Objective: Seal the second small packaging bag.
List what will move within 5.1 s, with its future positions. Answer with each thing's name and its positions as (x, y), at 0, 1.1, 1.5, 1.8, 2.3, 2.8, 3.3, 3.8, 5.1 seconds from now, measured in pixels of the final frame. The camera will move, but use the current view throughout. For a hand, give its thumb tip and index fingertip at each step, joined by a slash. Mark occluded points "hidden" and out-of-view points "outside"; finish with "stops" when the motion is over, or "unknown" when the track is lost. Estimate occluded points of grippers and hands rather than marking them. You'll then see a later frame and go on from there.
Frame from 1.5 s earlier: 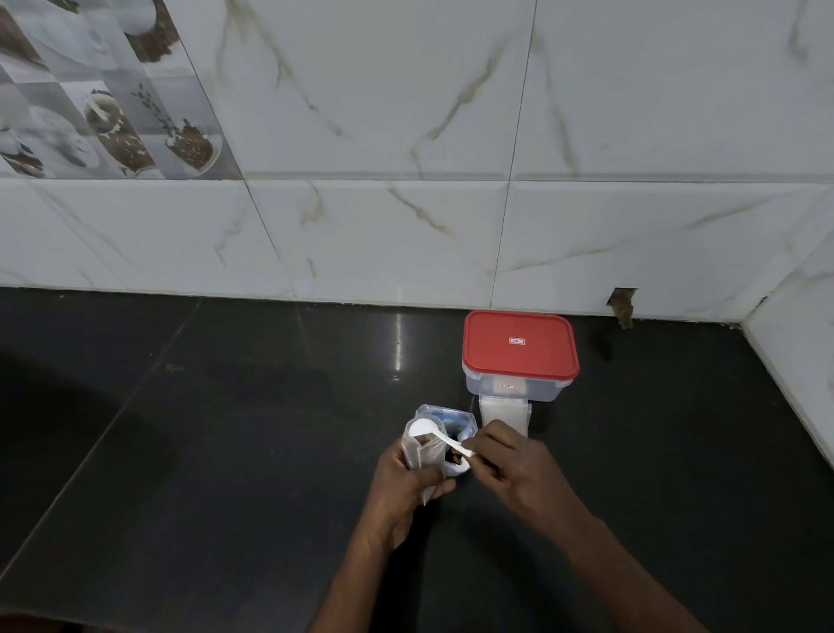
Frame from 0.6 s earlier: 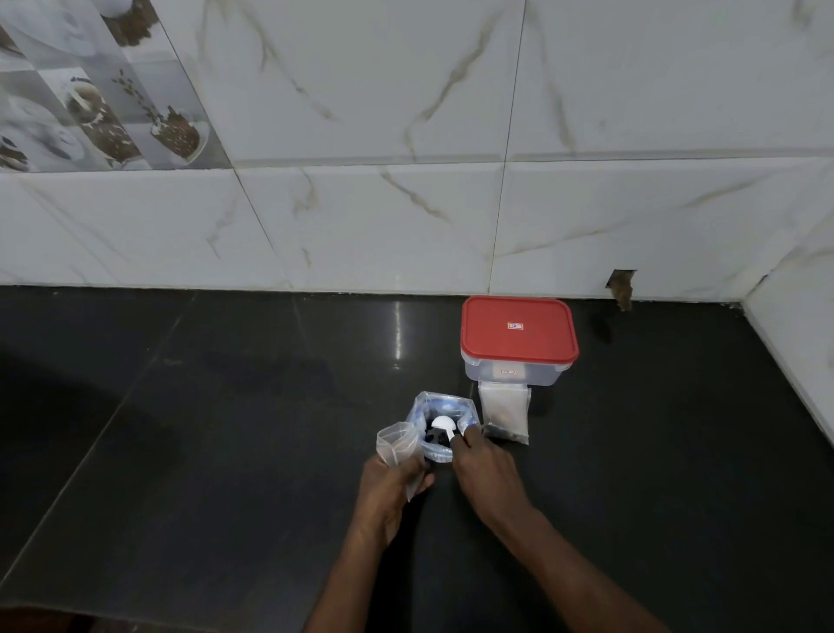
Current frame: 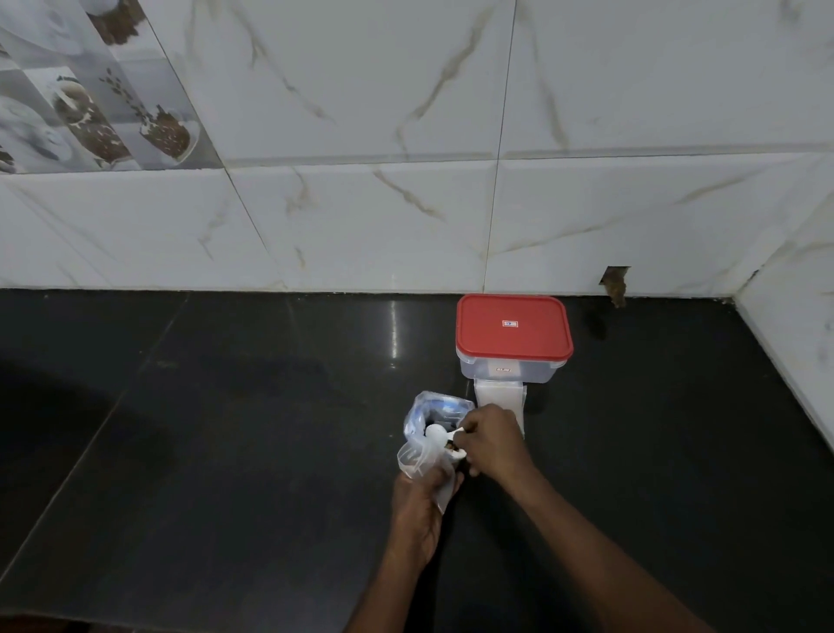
white plastic measuring spoon: (442, 435) (450, 431) (447, 400) (429, 424) (425, 412) (458, 433) (433, 421) stops
small clear packaging bag: (427, 466) (408, 460) (406, 438) (414, 433) (411, 436) (410, 435) (400, 424) (429, 437) (503, 447)
left hand: (452, 464)/(448, 444) (434, 468)/(435, 444) (430, 453)/(424, 429) (438, 444)/(431, 440) (439, 447)/(432, 433) (432, 449)/(427, 435) (423, 439)/(416, 418) (451, 441)/(434, 423) (511, 460)/(505, 455)
right hand: (462, 436)/(465, 447) (474, 434)/(472, 440) (474, 410)/(472, 418) (454, 434)/(456, 446) (457, 441)/(451, 436) (475, 445)/(475, 437) (452, 434)/(462, 428) (448, 437)/(439, 417) (526, 472)/(525, 443)

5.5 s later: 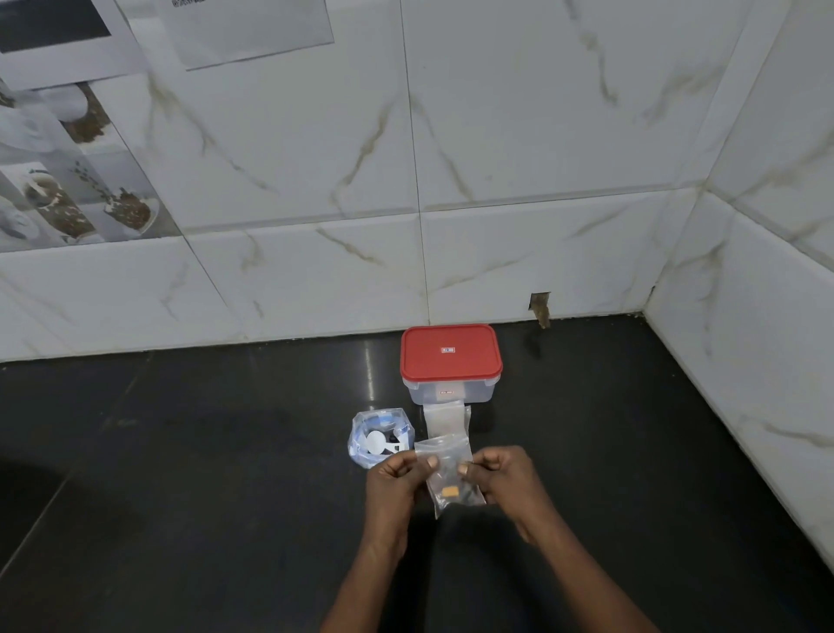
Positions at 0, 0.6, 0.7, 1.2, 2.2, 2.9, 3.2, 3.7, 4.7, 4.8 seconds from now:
white plastic measuring spoon: (383, 444) (383, 444) (383, 444) (383, 444) (383, 444) (383, 444) (383, 444) (383, 444) (438, 400) (469, 412)
small clear packaging bag: (448, 472) (458, 492) (459, 495) (458, 506) (447, 511) (443, 503) (439, 491) (445, 423) stops
left hand: (442, 464)/(438, 461) (438, 473)/(442, 474) (437, 475)/(442, 477) (435, 484)/(439, 488) (436, 485)/(435, 491) (443, 475)/(445, 481) (437, 464)/(438, 465) (347, 446)/(351, 448) (354, 426)/(356, 439) (357, 426)/(356, 439)
right hand: (457, 466)/(456, 468) (444, 467)/(445, 462) (446, 470)/(446, 466) (438, 477)/(440, 481) (443, 482)/(436, 481) (450, 478)/(446, 478) (453, 487)/(449, 489) (457, 413)/(459, 420) (463, 432)/(458, 431) (490, 446)/(486, 445)

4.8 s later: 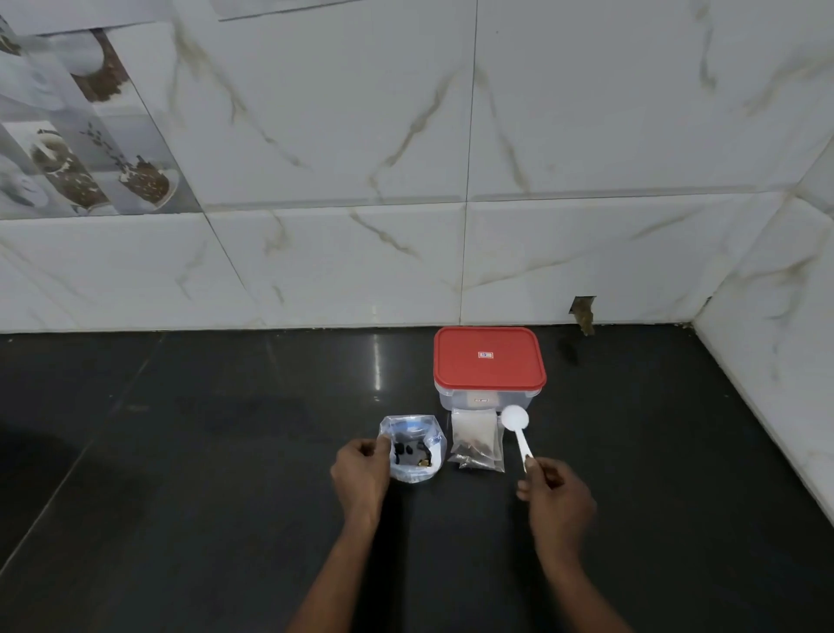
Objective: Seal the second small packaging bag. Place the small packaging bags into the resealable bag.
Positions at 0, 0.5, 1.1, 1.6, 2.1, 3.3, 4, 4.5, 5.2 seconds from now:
white plastic measuring spoon: (520, 435) (538, 455) stops
clear resealable bag with blue zipper: (412, 448) (409, 452) (416, 444) (442, 432) (461, 437) (485, 425) (488, 418) (489, 389) (496, 390)
left hand: (387, 434)/(385, 448) (390, 454)/(386, 462) (381, 424)/(393, 448) (421, 445)/(423, 438) (437, 432)/(447, 434) (474, 423)/(488, 422) (452, 414)/(445, 411) (451, 377)/(451, 367) (466, 387)/(460, 384)
right hand: (532, 466)/(529, 466) (502, 451)/(501, 468) (448, 428)/(439, 443) (463, 425)/(460, 431) (493, 439)/(493, 438) (503, 422)/(500, 419) (524, 425)/(523, 418) (509, 386)/(506, 390) (530, 395)/(535, 385)

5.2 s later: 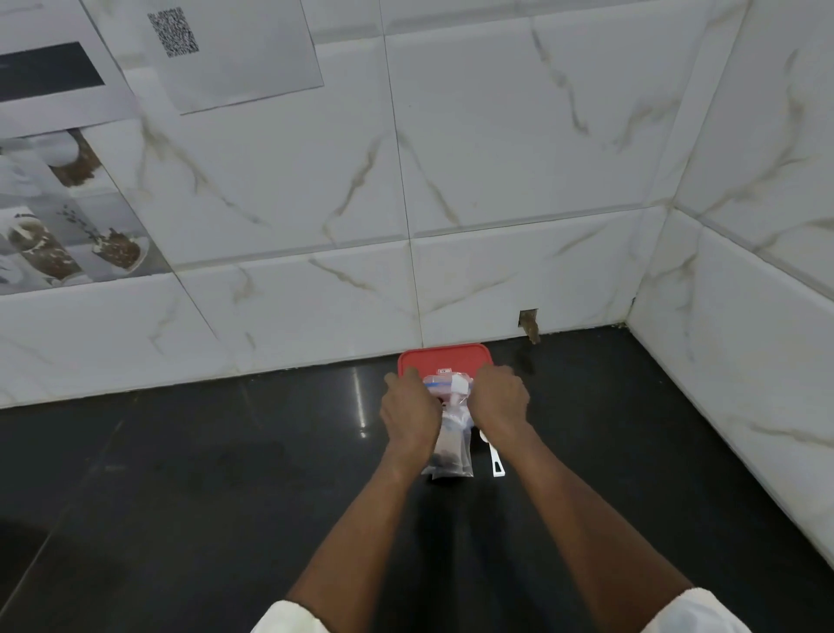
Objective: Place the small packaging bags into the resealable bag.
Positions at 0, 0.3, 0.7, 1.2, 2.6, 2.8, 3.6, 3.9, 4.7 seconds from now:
clear resealable bag with blue zipper: (451, 397) (453, 388) (464, 389) (450, 401) (456, 402) (453, 404) (448, 416) (450, 418) (459, 433)
left hand: (422, 397)/(418, 395) (414, 385)/(422, 391) (443, 389)/(444, 399) (421, 410)/(413, 408) (435, 404)/(429, 394) (403, 404)/(410, 395) (432, 408)/(428, 402) (401, 408)/(413, 396) (419, 422)/(425, 415)
right hand: (480, 397)/(484, 388) (487, 372)/(471, 387) (469, 383)/(460, 385) (469, 391)/(463, 392) (481, 406)/(484, 399) (501, 402)/(496, 397) (466, 409)/(466, 400) (503, 412)/(483, 403) (506, 420)/(496, 413)

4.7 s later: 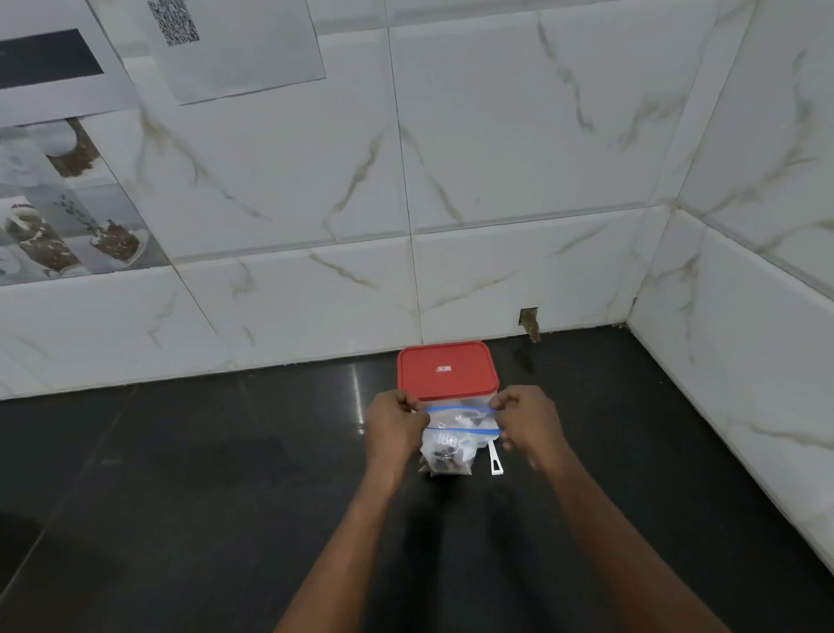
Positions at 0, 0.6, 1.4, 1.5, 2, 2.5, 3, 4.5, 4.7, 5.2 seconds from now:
clear resealable bag with blue zipper: (459, 431) (459, 407) (473, 383) (474, 383) (476, 383) (473, 393) (479, 407) (484, 430) (475, 423) (406, 389)
left hand: (418, 419)/(424, 412) (420, 379)/(420, 377) (436, 424)/(437, 412) (435, 425)/(438, 411) (401, 423)/(401, 423) (406, 425)/(407, 420) (421, 445)/(426, 444) (457, 457)/(439, 413) (458, 415)/(455, 403) (396, 396)/(395, 381)
right hand: (506, 419)/(496, 412) (496, 373)/(493, 377) (516, 370)/(516, 372) (518, 370)/(518, 371) (541, 364)/(540, 366) (530, 354)/(528, 349) (528, 359)/(528, 350) (448, 365)/(446, 356) (427, 377)/(426, 350) (485, 403)/(476, 413)

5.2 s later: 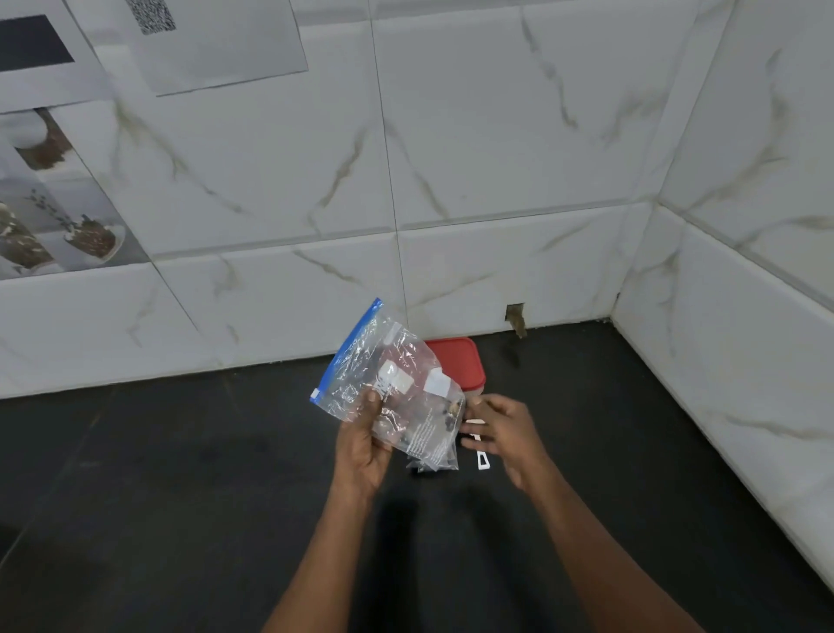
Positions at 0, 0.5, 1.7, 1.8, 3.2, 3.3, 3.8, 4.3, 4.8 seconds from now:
clear resealable bag with blue zipper: (392, 386) (385, 405) (386, 396) (389, 400) (420, 433) (420, 433) (413, 431) (409, 425) (416, 422)
left hand: (383, 393)/(382, 378) (376, 397)/(380, 391) (364, 403)/(358, 388) (367, 405)/(361, 392) (376, 376)/(393, 391) (373, 376)/(388, 385) (367, 371)/(370, 371) (364, 360)/(371, 368) (435, 361)/(434, 352)
right hand: (471, 399)/(462, 408) (440, 427)/(437, 416) (476, 415)/(474, 418) (478, 422)/(472, 424) (491, 386)/(487, 390) (492, 387)/(488, 391) (476, 408)/(481, 397) (472, 414)/(476, 401) (438, 426)/(437, 412)

